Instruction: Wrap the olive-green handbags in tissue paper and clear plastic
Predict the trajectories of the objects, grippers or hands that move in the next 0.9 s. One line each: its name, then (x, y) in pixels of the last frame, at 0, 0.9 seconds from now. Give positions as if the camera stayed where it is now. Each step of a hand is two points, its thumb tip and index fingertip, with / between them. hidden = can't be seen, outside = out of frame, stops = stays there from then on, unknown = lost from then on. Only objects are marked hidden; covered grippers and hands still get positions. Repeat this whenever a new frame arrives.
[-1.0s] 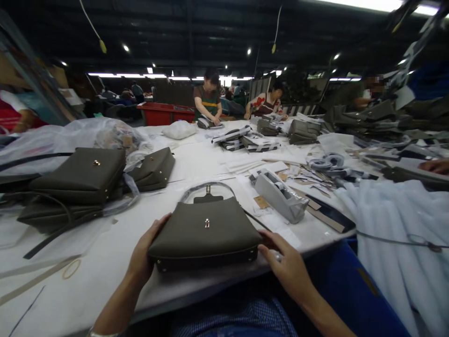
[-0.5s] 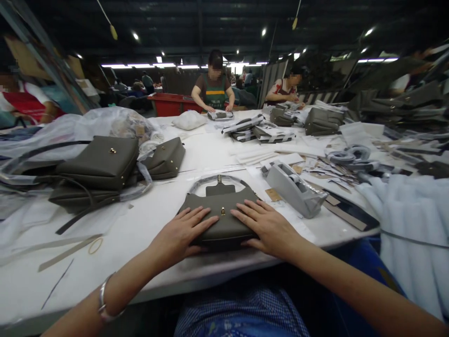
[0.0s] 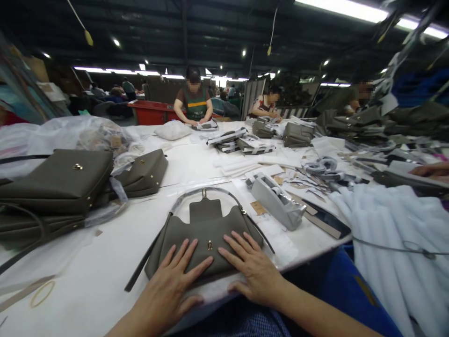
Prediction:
olive-green handbag: (206, 242) (197, 229)
left hand: (199, 296)/(211, 260) (190, 280)/(199, 267)
right hand: (231, 292)/(222, 251) (152, 227)/(148, 233)

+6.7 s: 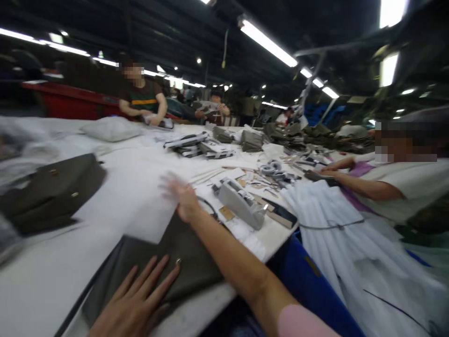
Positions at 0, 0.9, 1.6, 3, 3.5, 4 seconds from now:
olive-green handbag: hidden (153, 269) (156, 265) (182, 245) stops
white tissue paper sheet: (137, 198) (161, 260) (163, 265) (171, 244) (176, 249) (176, 265)
right hand: (168, 181)/(164, 175) (180, 290)/(166, 269) (176, 287)/(163, 257) (186, 267)/(170, 261) (189, 271)/(172, 264) (191, 295)/(172, 265)

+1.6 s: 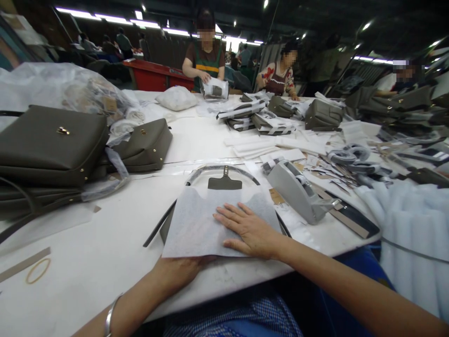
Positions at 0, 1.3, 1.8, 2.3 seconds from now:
olive-green handbag: (214, 223) (237, 214) stops
white tissue paper sheet: (214, 223) (221, 208) (224, 214) (228, 228)
right hand: (224, 245)/(215, 217) (231, 232)/(218, 222) (233, 236)/(221, 225) (238, 258)/(223, 226)

